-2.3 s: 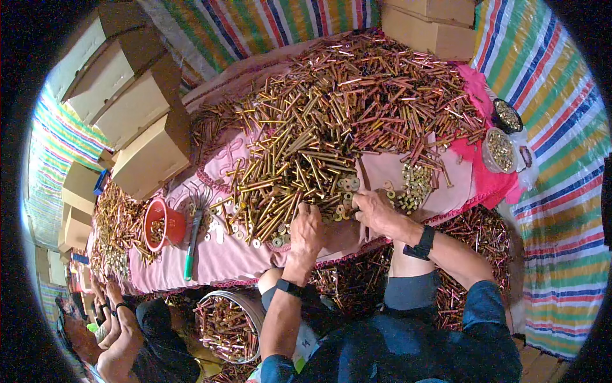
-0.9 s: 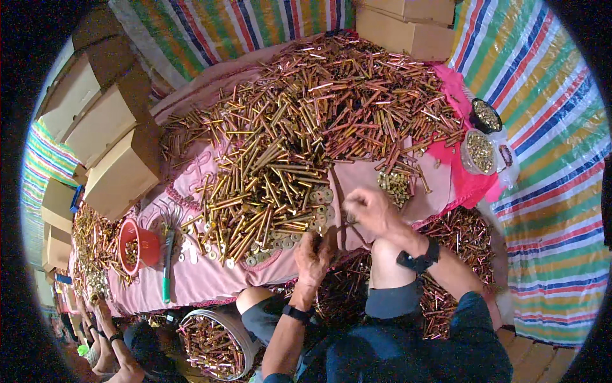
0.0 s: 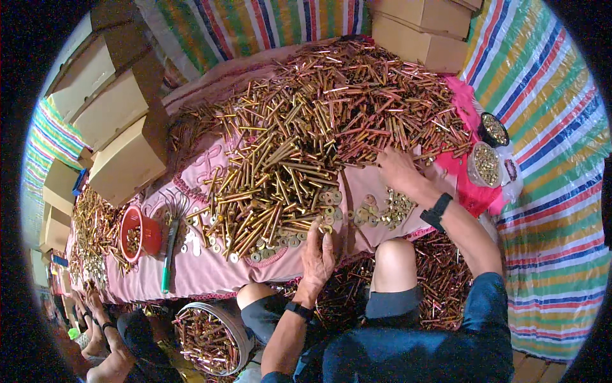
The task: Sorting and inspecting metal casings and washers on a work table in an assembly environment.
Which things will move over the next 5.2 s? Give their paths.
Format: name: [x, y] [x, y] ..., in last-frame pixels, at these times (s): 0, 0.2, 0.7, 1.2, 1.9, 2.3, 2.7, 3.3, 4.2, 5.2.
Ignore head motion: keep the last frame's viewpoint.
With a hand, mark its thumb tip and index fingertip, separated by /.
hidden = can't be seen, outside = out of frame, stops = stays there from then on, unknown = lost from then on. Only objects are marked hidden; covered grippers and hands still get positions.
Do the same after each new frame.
long brass-colored bolt: [324, 230] [322, 231] [322, 232] [324, 233] [321, 234] [320, 234] [325, 234] [324, 235] [323, 239] [335, 255]
copper-colored metal sleeve: hidden [366, 179] [363, 200] [325, 219] hidden hidden hidden hidden hidden hidden
left hand: [327, 234]/[321, 220] [325, 237]/[321, 226] [326, 237]/[325, 227] [329, 238]/[327, 227] [328, 236]/[320, 223] [327, 238]/[324, 232] [329, 239]/[324, 228] [327, 244]/[326, 230] [328, 247]/[326, 240] [347, 256]/[338, 254]
right hand: [385, 167]/[383, 158] [370, 173]/[373, 167] [373, 200]/[367, 186] [329, 224]/[326, 189] [384, 179]/[388, 176] [363, 188]/[363, 181] [330, 231]/[318, 223] [327, 231]/[323, 228] [319, 245]/[321, 231] [320, 224]/[327, 220]

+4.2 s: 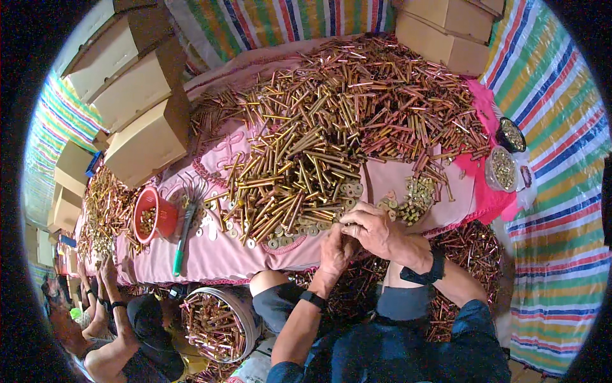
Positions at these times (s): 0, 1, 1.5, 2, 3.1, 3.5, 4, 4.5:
long brass-colored bolt: [343, 230] [355, 247] hidden hidden hidden hidden hidden hidden
long brass-colored bolt: hidden hidden [352, 225] [323, 229] [339, 226] [338, 228] [342, 223] [334, 234]
copper-colored metal sleeve: hidden hidden hidden hidden hidden [410, 166] [348, 206] hidden
left hand: [348, 239]/[346, 231] [366, 249]/[358, 246] [343, 232]/[340, 220] [330, 229]/[317, 219] [346, 232]/[335, 215] [346, 231]/[338, 217] [348, 232]/[340, 215] [341, 234]/[336, 222]
right hand: [342, 234]/[344, 221] [342, 214]/[349, 212] [360, 229]/[364, 224] [350, 225]/[354, 223] [409, 182]/[405, 171] [408, 171]/[407, 163] [351, 210]/[351, 191] [344, 236]/[340, 229]

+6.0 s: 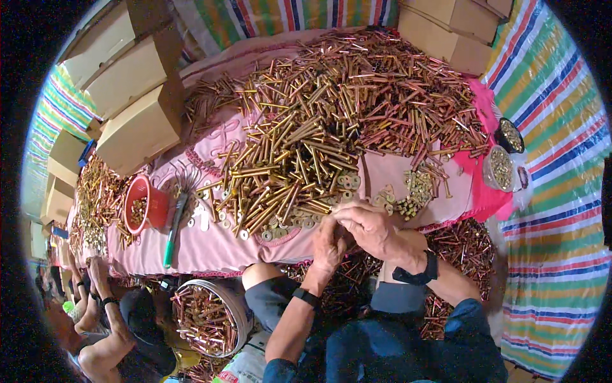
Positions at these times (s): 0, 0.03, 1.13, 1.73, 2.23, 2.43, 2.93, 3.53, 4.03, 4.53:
long brass-colored bolt: hidden hidden [337, 223] [339, 226] [346, 228] [348, 234] hidden hidden hidden hidden
long brass-colored bolt: hidden hidden hidden hidden hidden hidden hidden [324, 229] [339, 197] [327, 224]
left hand: [338, 233]/[340, 213] [338, 233]/[340, 213] [336, 234]/[339, 217] [339, 232]/[339, 222] [346, 234]/[342, 227] [347, 242]/[343, 236] [353, 272]/[341, 264] [324, 231]/[325, 229] [333, 213]/[327, 221] [301, 190]/[314, 200]
right hand: [341, 220]/[339, 214] [341, 220]/[340, 214] [341, 221]/[342, 210] [334, 240]/[338, 220] [337, 237]/[349, 222] [340, 240]/[352, 230] [319, 215]/[324, 211] [340, 236]/[341, 229] [351, 211]/[354, 207] [327, 238]/[334, 241]

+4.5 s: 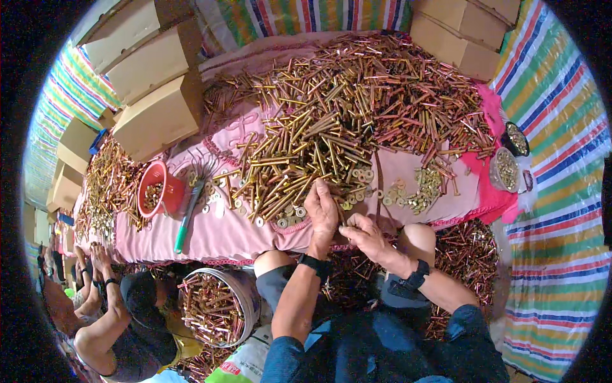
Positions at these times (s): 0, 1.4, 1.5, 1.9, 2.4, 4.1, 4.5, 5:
long brass-colored bolt: [341, 214] [354, 200] [354, 201] [355, 203] [355, 205] [304, 221] [323, 214] [324, 216]
flat metal washer: hidden hidden hidden hidden hidden hidden [329, 203] [324, 216]
left hand: [319, 180]/[331, 190] [323, 213]/[329, 197] [327, 206]/[329, 193] [317, 154]/[319, 143] [310, 188]/[310, 179] [310, 221]/[312, 218] [328, 217]/[326, 215] [330, 218]/[323, 206]
right hand: [342, 228]/[348, 231] [356, 214]/[358, 218] [357, 217]/[360, 220] [359, 217]/[360, 220] [360, 215]/[362, 218] [326, 209]/[325, 201] [332, 203]/[334, 203] [380, 160]/[381, 157]

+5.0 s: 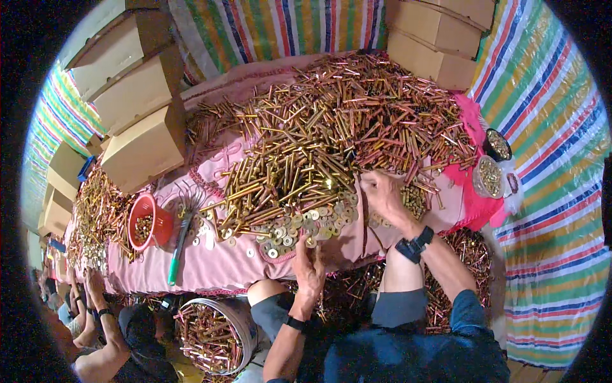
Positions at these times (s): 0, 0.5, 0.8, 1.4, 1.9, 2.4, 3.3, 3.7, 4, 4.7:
copper-colored metal sleeve: hidden [367, 178] [324, 220] hidden hidden hidden hidden hidden hidden hidden
small hex nut: hidden hidden hidden hidden hidden hidden hidden hidden [324, 227] [314, 239]
right hand: [362, 183]/[363, 181] [360, 191]/[363, 186] [329, 224]/[328, 196] [334, 245]/[326, 235] [397, 228]/[403, 215] [405, 211]/[406, 207] [371, 197]/[375, 192] [352, 215]/[349, 211] [328, 229]/[325, 224] [320, 240]/[317, 230]

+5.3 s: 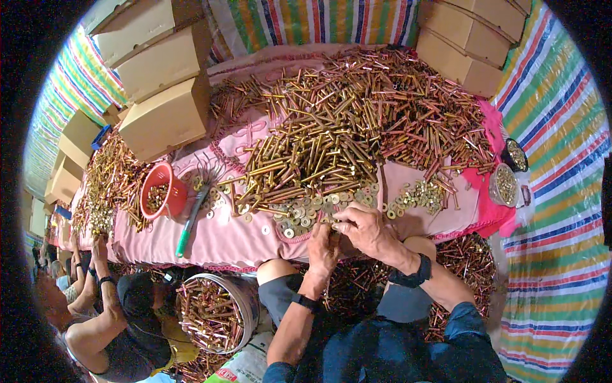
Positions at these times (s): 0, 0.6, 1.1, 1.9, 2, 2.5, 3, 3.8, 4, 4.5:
long brass-colored bolt: [330, 225] [329, 229] [331, 233] [343, 238] [342, 241] hidden hidden hidden hidden hidden
long brass-colored bolt: hidden hidden hidden hidden hidden [349, 202] [355, 227] [325, 220] [326, 220] [331, 222]
right hand: [338, 227]/[336, 215] [334, 227]/[338, 217] [333, 232]/[339, 223] [358, 191]/[360, 186] [358, 190]/[360, 188] [363, 208]/[368, 206] [353, 232]/[356, 227] [345, 204]/[350, 204] [346, 203]/[349, 201] [339, 207]/[341, 214]

